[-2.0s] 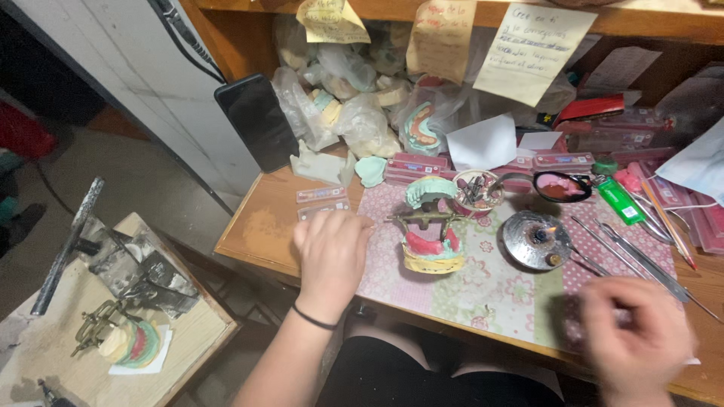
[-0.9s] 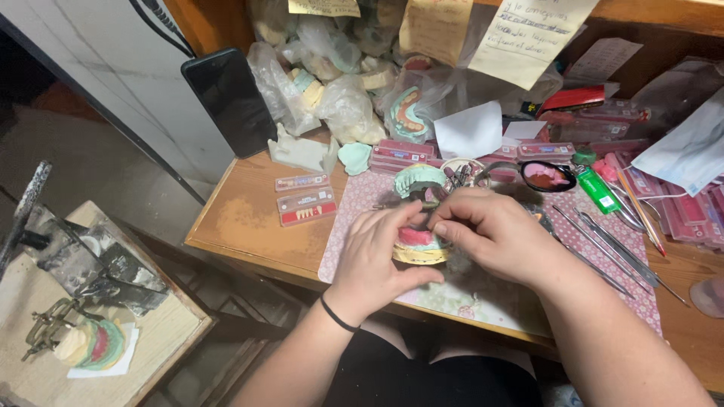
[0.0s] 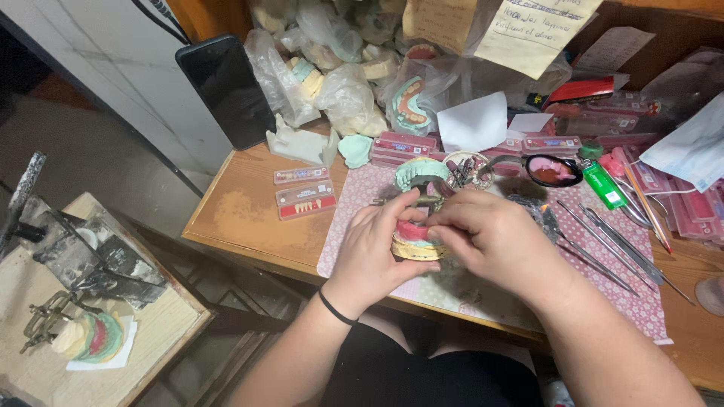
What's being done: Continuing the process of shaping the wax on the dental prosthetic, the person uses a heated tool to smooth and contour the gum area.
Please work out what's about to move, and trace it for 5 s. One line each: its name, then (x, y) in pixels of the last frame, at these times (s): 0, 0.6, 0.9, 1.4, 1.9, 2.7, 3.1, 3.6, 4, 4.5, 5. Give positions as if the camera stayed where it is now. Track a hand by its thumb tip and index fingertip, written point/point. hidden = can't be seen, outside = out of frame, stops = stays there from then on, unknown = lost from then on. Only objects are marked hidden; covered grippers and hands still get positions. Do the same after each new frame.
left hand: (439, 269)/(417, 192) (434, 257)/(431, 227) (435, 258)/(432, 229) (436, 256)/(434, 231) (432, 254)/(433, 229) (437, 256)/(432, 231) (438, 257)/(432, 231) (440, 259)/(432, 229) (437, 255)/(432, 231) (439, 256)/(432, 231) (441, 269)/(427, 218)
right hand: (431, 231)/(428, 225) (439, 275)/(435, 246) (442, 269)/(436, 240) (441, 273)/(436, 241) (442, 268)/(436, 239) (448, 267)/(437, 241) (447, 272)/(441, 242) (451, 269)/(448, 249) (438, 273)/(436, 245) (438, 271)/(437, 243) (446, 274)/(445, 242)

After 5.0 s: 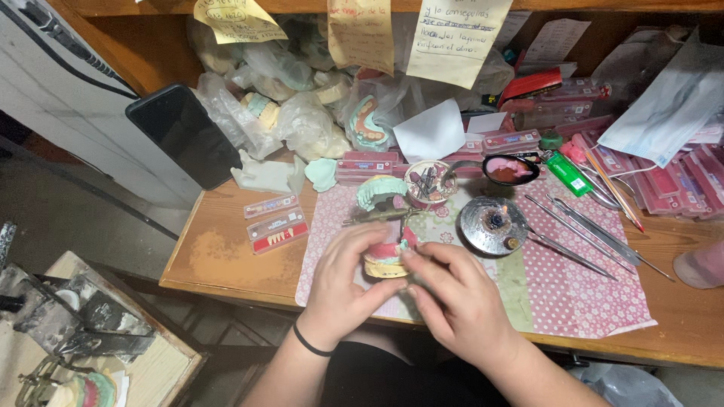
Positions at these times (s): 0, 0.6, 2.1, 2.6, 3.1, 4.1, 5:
dental casts with pink wax on a hinged articulator: (385, 230) (388, 235) (394, 251) (390, 242) (392, 237) stops
metal wax spatula: (570, 254) (570, 254) (570, 254) (570, 254) (570, 254) (570, 254) (558, 245)
left hand: (407, 283)/(387, 235) (354, 203)/(376, 194) (373, 235)/(385, 221) (367, 206)/(385, 201) (367, 217)/(372, 200) (330, 222)/(343, 218) (402, 285)/(400, 242)
right hand: (414, 288)/(408, 257) (401, 278)/(423, 221) (413, 284)/(423, 265) (416, 282)/(419, 271) (417, 295)/(416, 276) (449, 297)/(446, 288) (578, 261)/(570, 259)

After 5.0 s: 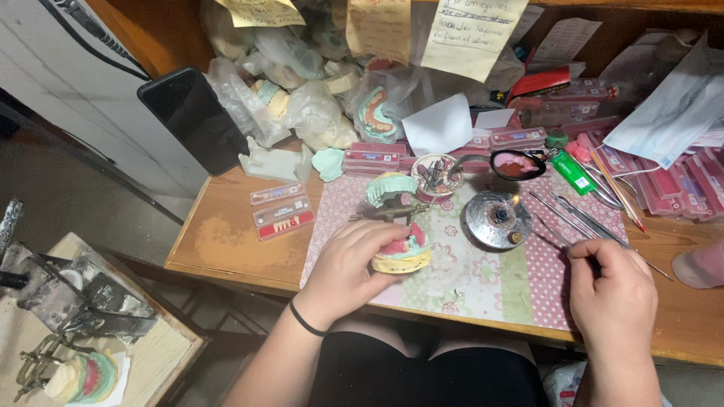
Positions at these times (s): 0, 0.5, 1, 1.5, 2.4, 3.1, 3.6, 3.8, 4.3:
metal wax spatula: (562, 242) (528, 301) (591, 243) (590, 197) (487, 235) (481, 241) (586, 188) (581, 190) (508, 230)
left hand: (409, 275)/(408, 233) (419, 274)/(410, 233) (409, 270)/(413, 223) (425, 262)/(424, 229) (420, 262)/(403, 214) (420, 263)/(401, 217) (421, 260)/(400, 213) stops
right hand: (580, 259)/(573, 256) (506, 284)/(518, 268) (589, 229)/(570, 228) (593, 186)/(580, 187) (499, 228)/(481, 228) (486, 239)/(477, 235) (594, 179)/(583, 181) (585, 179)/(574, 180) (514, 225)/(497, 223)

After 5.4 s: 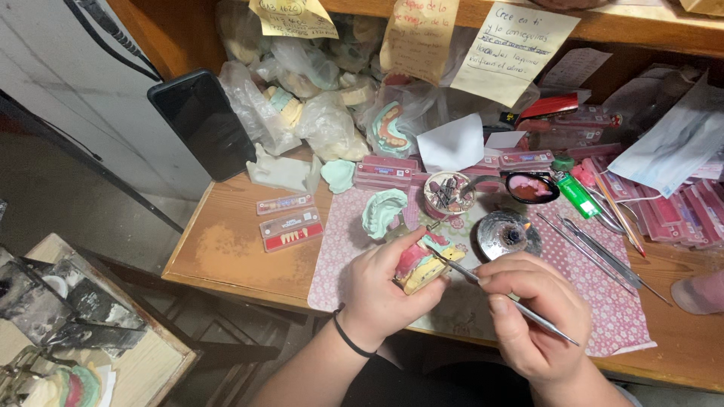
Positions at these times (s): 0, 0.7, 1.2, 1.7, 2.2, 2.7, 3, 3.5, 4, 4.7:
metal wax spatula: (503, 296) (504, 296) (512, 298) (634, 250) (586, 241) (585, 243) (597, 282) (503, 303) (509, 309) (508, 313)
right hand: (498, 298)/(485, 286) (499, 298)/(489, 286) (507, 300)/(497, 288) (620, 234)/(607, 228) (592, 227)/(576, 234) (589, 229)/(573, 235) (584, 268)/(566, 266) (501, 309)/(487, 296) (508, 315)/(495, 301) (505, 316)/(492, 303)

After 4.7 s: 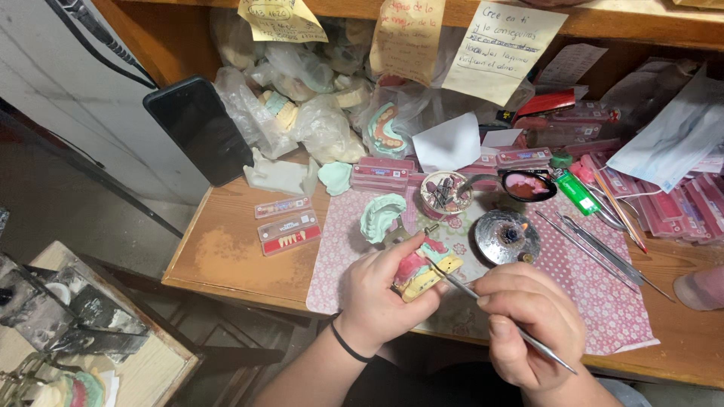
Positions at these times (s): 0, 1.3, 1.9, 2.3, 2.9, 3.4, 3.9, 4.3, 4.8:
dental casts with pink wax on a hinged articulator: (409, 248) (413, 248) (416, 260) (418, 263) (420, 263) (421, 260) stops
metal wax spatula: (502, 317) (488, 273) (469, 283) (471, 285) (470, 282) (484, 281) (556, 278) (547, 309) (491, 351)
left hand: (440, 283)/(420, 237) (437, 295)/(430, 241) (432, 304)/(436, 257) (423, 304)/(445, 263) (428, 305)/(439, 258) (437, 296)/(439, 254) (434, 296)/(439, 258) (425, 303)/(424, 269) (422, 306)/(433, 276)
right hand: (499, 319)/(487, 306) (476, 286)/(478, 278) (444, 309)/(462, 292) (444, 313)/(462, 294) (443, 311)/(461, 290) (456, 307)/(471, 285) (551, 271)/(544, 244) (519, 297)/(524, 279) (461, 328)/(484, 346)

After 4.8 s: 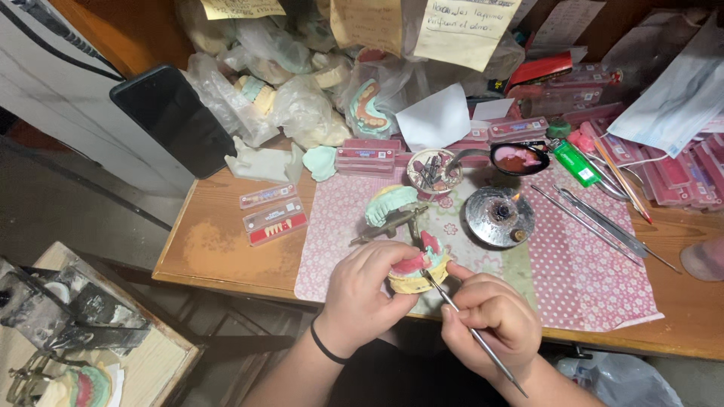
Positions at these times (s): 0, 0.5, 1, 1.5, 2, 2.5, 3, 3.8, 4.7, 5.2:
metal wax spatula: (474, 331) (471, 330) (464, 330) (462, 329) (463, 329) (459, 331) (454, 331) (448, 331) (493, 289) (495, 287)
left hand: (407, 288)/(415, 258) (409, 289)/(417, 257) (407, 290)/(415, 256) (408, 289)/(415, 257) (408, 291)/(414, 257) (411, 289)/(415, 257) (410, 288)/(415, 256) (410, 291)/(413, 255) (416, 268)/(418, 257) (417, 266)/(419, 265)
right hand: (443, 309)/(466, 327) (441, 308)/(463, 322) (437, 308)/(463, 325) (436, 307)/(460, 324) (437, 305)/(465, 324) (432, 304)/(458, 323) (428, 306)/(450, 323) (424, 308)/(440, 319) (471, 281)/(468, 271) (473, 277)/(472, 268)

